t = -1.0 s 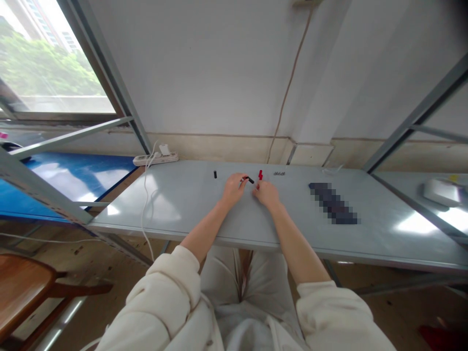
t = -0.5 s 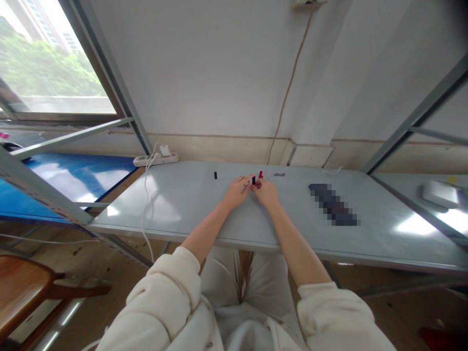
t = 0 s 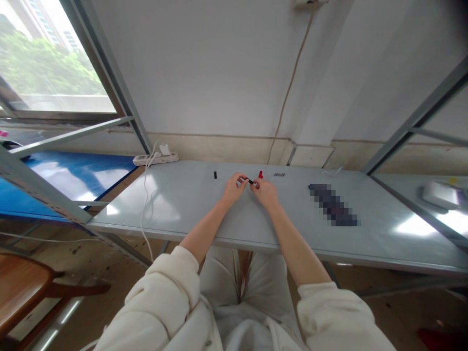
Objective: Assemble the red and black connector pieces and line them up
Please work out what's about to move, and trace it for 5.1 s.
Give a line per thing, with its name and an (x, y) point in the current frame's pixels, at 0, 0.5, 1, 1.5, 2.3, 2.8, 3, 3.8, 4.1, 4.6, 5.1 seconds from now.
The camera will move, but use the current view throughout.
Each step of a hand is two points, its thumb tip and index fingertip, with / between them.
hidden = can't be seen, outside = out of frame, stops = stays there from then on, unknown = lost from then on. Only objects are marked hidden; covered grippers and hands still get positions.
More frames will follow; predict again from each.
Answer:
black connector piece: (251, 182) (251, 183) (249, 183) (223, 174) stops
red connector piece: (259, 184) (259, 184) (259, 184) (259, 184) (259, 184) (259, 184) (259, 184) (255, 181) (251, 181) (251, 176) (253, 177)
left hand: (247, 181)/(247, 178) (250, 180)/(249, 179) (250, 179)/(251, 178) (225, 170)/(222, 170) (221, 174)/(220, 172) (235, 171)/(235, 164) (255, 186)/(259, 177) (253, 181)/(253, 181) (248, 181)/(248, 181) (249, 184)/(249, 172) (248, 187)/(256, 181)
right hand: (253, 185)/(253, 184) (250, 186)/(252, 186) (247, 186)/(249, 188) (247, 186)/(246, 186) (248, 186)/(246, 186) (266, 181)/(268, 183) (265, 188)/(269, 188) (267, 187)/(268, 187) (259, 188)/(259, 188) (255, 187)/(256, 186) (255, 182)/(255, 184)

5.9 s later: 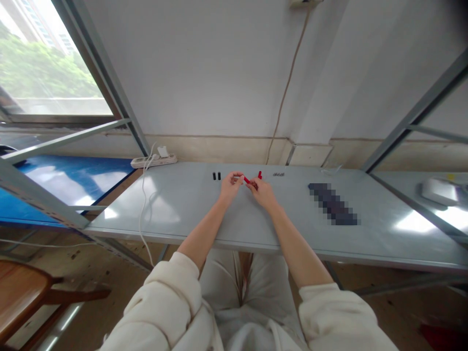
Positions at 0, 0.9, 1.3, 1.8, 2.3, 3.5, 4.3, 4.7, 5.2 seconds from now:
red connector piece: (247, 180) (230, 168) (225, 176) (224, 177) hidden (224, 175) stops
red connector piece: (260, 177) (260, 177) (260, 177) (260, 177) (260, 177) (257, 181) (244, 179) stops
left hand: (244, 177)/(243, 176) (228, 165)/(231, 164) (223, 173)/(226, 173) (221, 174)/(225, 174) (231, 172)/(234, 165) (257, 183)/(258, 183) (241, 179)/(239, 180) stops
right hand: (248, 184)/(248, 185) (249, 184)/(248, 184) (250, 184)/(249, 185) (250, 184)/(249, 185) (267, 174)/(264, 174) (260, 191)/(261, 188) (257, 190)/(260, 184) (260, 187)/(261, 180) (261, 185)/(262, 182)

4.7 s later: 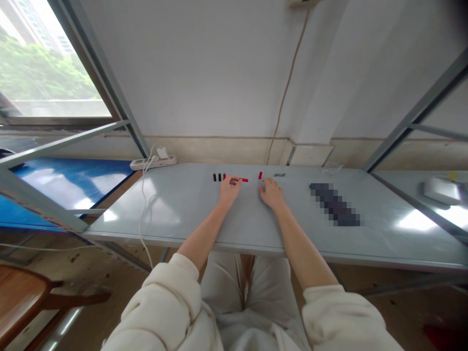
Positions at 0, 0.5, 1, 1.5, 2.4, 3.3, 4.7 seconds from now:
red connector piece: (244, 180) (244, 181) (242, 178) (238, 176) (250, 175) (245, 177) (229, 177)
left hand: (240, 181)/(239, 181) (241, 180)/(239, 181) (238, 178)/(236, 180) (234, 176)/(233, 177) (246, 184)/(247, 173) (244, 175)/(244, 174) (228, 174)/(230, 174)
right hand: (261, 187)/(262, 181) (262, 186)/(262, 182) (257, 182)/(255, 183) (255, 183)/(253, 184) (255, 181)/(254, 183) (251, 186)/(249, 184) (250, 188)/(248, 190)

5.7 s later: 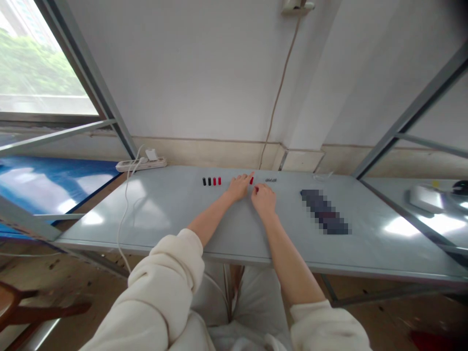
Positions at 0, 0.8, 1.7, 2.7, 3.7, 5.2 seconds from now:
red connector piece: (252, 180) (239, 186) (237, 181) (239, 186) (227, 180) (228, 180)
left hand: (248, 185)/(254, 173) (236, 189)/(236, 186) (234, 183)/(232, 183) (237, 184)/(235, 182) (230, 184)/(231, 187) (233, 191)/(233, 193)
right hand: (257, 188)/(255, 189) (249, 190)/(252, 184) (256, 180)/(255, 180) (238, 189)/(237, 189) (236, 187)/(238, 184) (245, 189)/(242, 190)

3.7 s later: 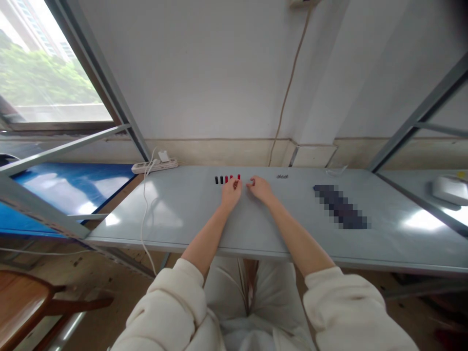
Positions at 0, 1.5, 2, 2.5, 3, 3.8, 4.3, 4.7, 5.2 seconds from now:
red connector piece: (238, 177) (239, 178) (239, 178) (243, 184) (251, 185) (239, 178) (246, 188) (248, 189) (268, 176)
left hand: (241, 182)/(242, 185) (244, 188)/(245, 191) (242, 186)/(238, 173) (241, 184)/(241, 183) (245, 182)/(244, 184) (234, 175)/(236, 177) (246, 181)/(245, 184) (248, 183)/(246, 189) (246, 187)/(247, 189)
right hand: (247, 185)/(249, 182) (256, 187)/(254, 187) (256, 187)/(253, 188) (255, 188)/(253, 190) (257, 180)/(257, 192) (260, 178)/(257, 185) (248, 188)/(248, 191) (246, 193)/(246, 194) (266, 178)/(267, 180)

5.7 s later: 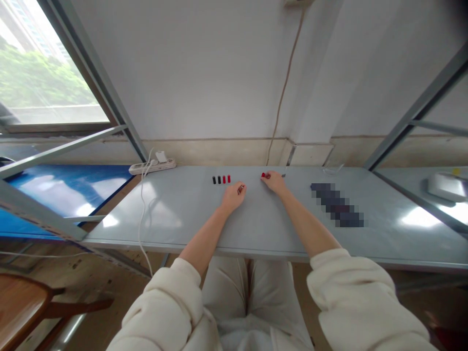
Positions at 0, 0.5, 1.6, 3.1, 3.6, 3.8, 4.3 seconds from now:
red connector piece: (229, 178) (229, 178) (245, 184) (245, 185) stops
left hand: (245, 188)/(247, 190) (243, 188)/(244, 183) (241, 182)/(241, 181) (245, 182)/(243, 181) (246, 183)/(243, 185) stops
right hand: (262, 178)/(264, 180) (264, 181)/(266, 177) (251, 183)/(250, 189) (248, 187)/(246, 187) (249, 186)/(249, 185) (246, 188)/(246, 188) (244, 192)/(244, 192)

